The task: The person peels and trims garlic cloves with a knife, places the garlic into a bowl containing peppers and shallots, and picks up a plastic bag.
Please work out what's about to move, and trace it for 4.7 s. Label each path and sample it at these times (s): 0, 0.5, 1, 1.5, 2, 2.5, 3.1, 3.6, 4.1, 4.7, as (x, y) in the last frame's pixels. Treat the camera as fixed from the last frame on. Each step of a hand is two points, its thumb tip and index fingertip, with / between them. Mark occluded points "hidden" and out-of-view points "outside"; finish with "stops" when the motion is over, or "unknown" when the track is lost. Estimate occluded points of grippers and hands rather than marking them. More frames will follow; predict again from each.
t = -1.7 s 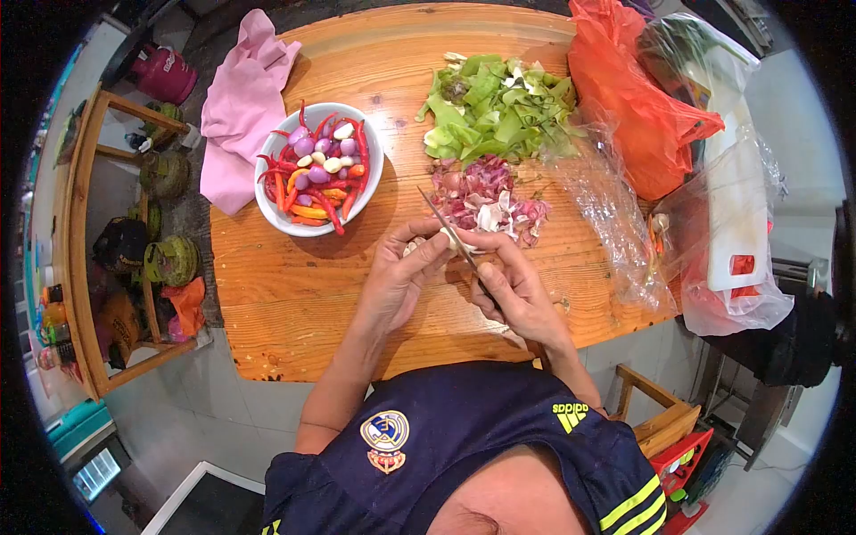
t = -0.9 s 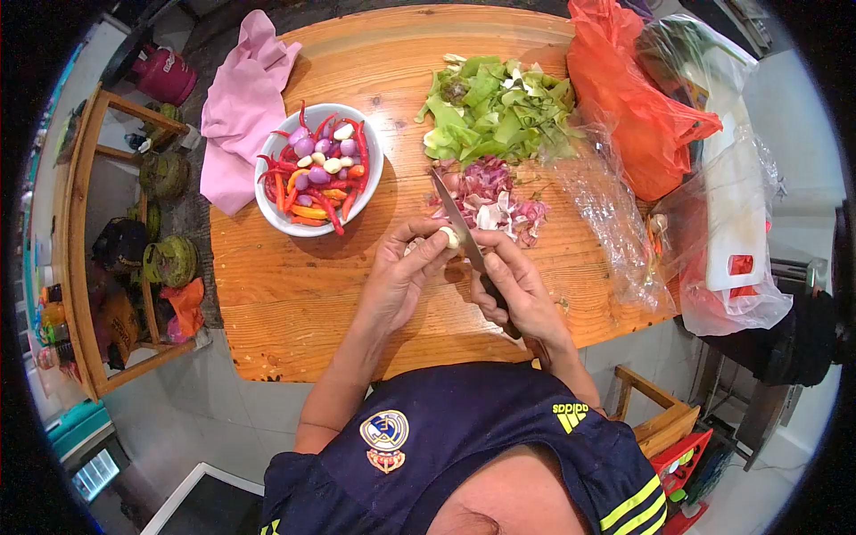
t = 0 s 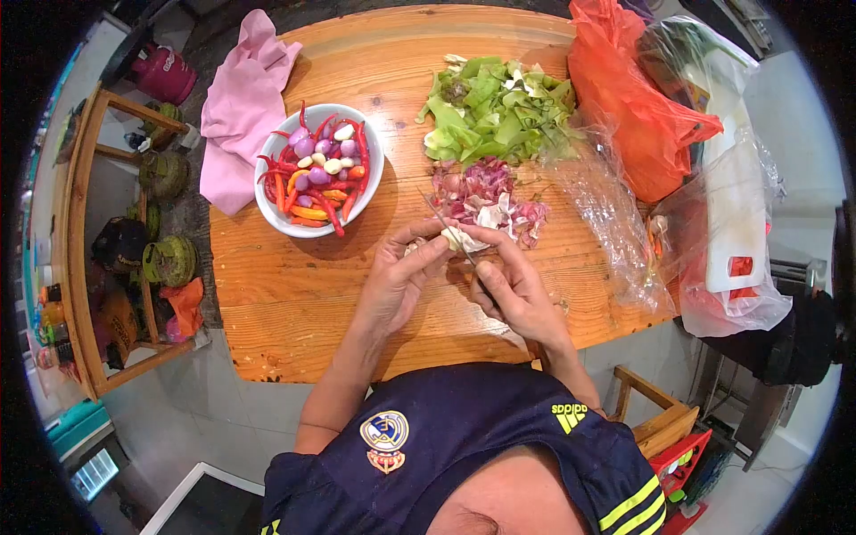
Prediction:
black-handled kitchen knife: (469, 258) (482, 251) (474, 250) (474, 255) (485, 248) (528, 212) (545, 226) (517, 242) (550, 246) (492, 250)
plump garlic clove: (452, 238) (450, 239) (448, 237) (448, 238) (446, 236) (321, 190) (316, 195) stops
cluster of unpeeled garlic cloves: (413, 247) (415, 245) (412, 248) (415, 244) (416, 244) (281, 224) (444, 229) (468, 262) (446, 249) (454, 246)
left hand: (438, 244)/(444, 223) (438, 245)/(448, 223) (438, 247)/(440, 228) (435, 245)/(437, 223) (439, 243)/(447, 218) (322, 196)/(316, 177) (450, 243)/(460, 200) (478, 277)/(483, 258) (456, 257)/(451, 238) (451, 250)/(460, 231)
right hand: (481, 265)/(462, 234) (499, 250)/(471, 231) (486, 255)/(464, 237) (494, 252)/(463, 237) (506, 249)/(476, 228) (522, 239)/(519, 195) (514, 236)/(521, 225) (483, 274)/(486, 261) (508, 269)/(508, 267) (495, 275)/(496, 232)

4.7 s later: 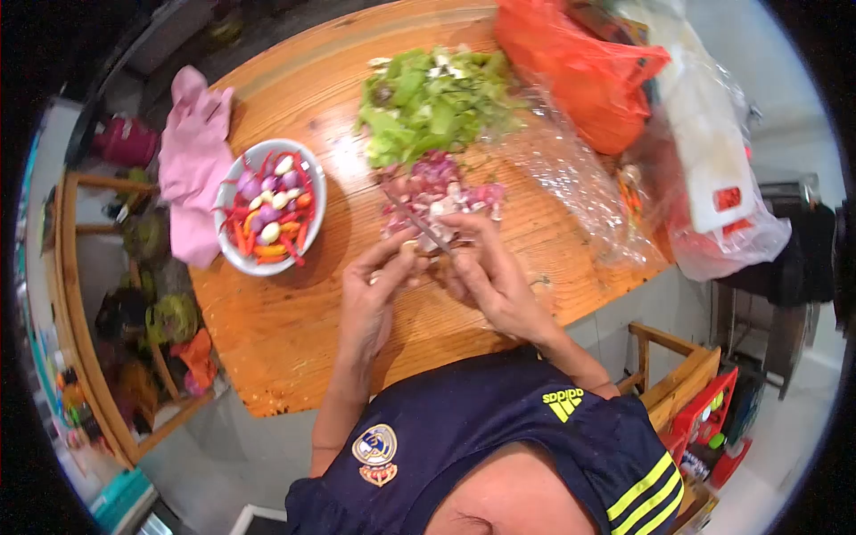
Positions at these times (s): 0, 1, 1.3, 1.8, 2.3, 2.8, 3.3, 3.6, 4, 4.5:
black-handled kitchen knife: (443, 246) (425, 273) (425, 268) (443, 260) (447, 243) (462, 213) (423, 265) stops
slender garlic clove: hidden hidden hidden (424, 260) (420, 272) (401, 249) stops
cluster of unpeeled garlic cloves: (408, 250) (376, 281) (376, 282) (373, 277) (376, 283) (361, 273) stops
left hand: (404, 255)/(411, 234) (406, 269)/(411, 251) (414, 271)/(420, 259) (414, 267)/(417, 251) (417, 285)/(420, 252) (396, 261)/(396, 231) (388, 250)/(385, 224) (389, 251)/(388, 227) stops
right hand: (450, 271)/(444, 227) (434, 287)/(426, 256) (436, 278)/(431, 261) (459, 255)/(448, 264) (466, 245)/(451, 248) (468, 216)/(462, 206) (434, 272)/(408, 238) (437, 271)/(406, 244) (440, 269)/(411, 241) (438, 274)/(412, 238)

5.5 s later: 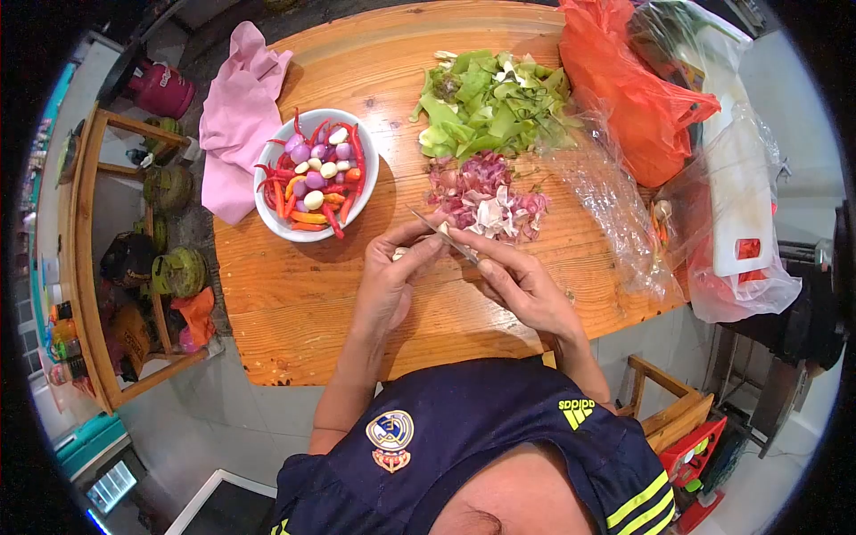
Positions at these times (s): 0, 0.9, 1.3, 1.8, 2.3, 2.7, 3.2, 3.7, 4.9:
black-handled kitchen knife: (469, 257) (473, 250) (474, 257) (479, 254) (477, 254) (481, 256) (477, 257) (499, 235) (483, 254)
slender garlic clove: (443, 231) (448, 236) (454, 241) (453, 241) (456, 240) (456, 245) (459, 247) (457, 243) (454, 242)
left hand: (435, 244)/(440, 216) (441, 248)/(438, 220) (447, 251)/(442, 231) (446, 251)/(445, 234) (449, 251)/(450, 233) (448, 251)/(450, 237) (452, 253)/(451, 238) (447, 250)/(451, 228) (453, 260)/(447, 237)
right hand: (480, 267)/(458, 234) (487, 260)/(477, 239) (482, 265)/(460, 234) (486, 256)/(462, 234) (484, 261)/(467, 235) (492, 261)/(466, 233) (485, 264)/(461, 234) (511, 244)/(487, 228) (495, 257)/(469, 239)

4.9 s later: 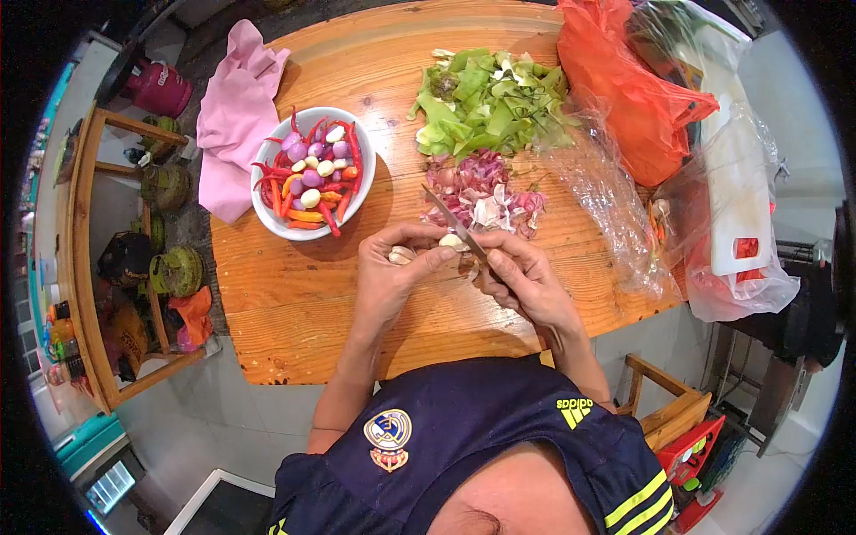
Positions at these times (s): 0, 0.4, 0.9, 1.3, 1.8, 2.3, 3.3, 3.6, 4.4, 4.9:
left hand: (450, 258)/(444, 235) (447, 256)/(438, 240) (446, 256)/(437, 240) (445, 254)/(437, 237) (446, 253)/(439, 232) (443, 247)/(438, 233) (444, 246)/(442, 230) (443, 249)/(445, 229) (442, 250)/(439, 232) (427, 231)/(438, 216)
right hand: (492, 256)/(466, 237) (481, 265)/(461, 237) (476, 267)/(458, 237) (492, 256)/(465, 236) (488, 256)/(461, 230) (488, 259)/(460, 232) (495, 254)/(466, 236) (496, 249)/(467, 231) (482, 257)/(457, 226) (500, 239)/(468, 220)

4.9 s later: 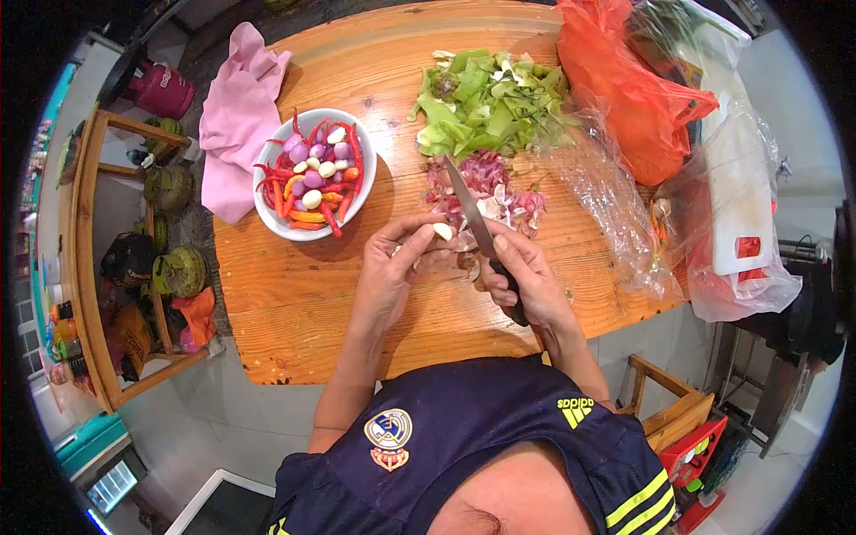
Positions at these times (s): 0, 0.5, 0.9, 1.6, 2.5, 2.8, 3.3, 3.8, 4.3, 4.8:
black-handled kitchen knife: (486, 242) (470, 258) (468, 254) (475, 249) (467, 256) (472, 253) (469, 254) (465, 261) (476, 250) (470, 255)
left hand: (427, 231)/(439, 216) (441, 245)/(441, 220) (441, 246)/(439, 226) (440, 246)/(439, 225) (443, 247)/(440, 229) (440, 246)/(439, 227) (437, 243)/(438, 224) (431, 238)/(429, 232) stops
right hand: (500, 239)/(468, 220) (475, 265)/(457, 227) (474, 262)/(456, 230) (490, 250)/(461, 229) (479, 258)/(455, 232) (483, 254)/(459, 232) (482, 255)/(457, 230) (478, 266)/(462, 232) (491, 251)/(463, 234) (480, 259)/(457, 233)

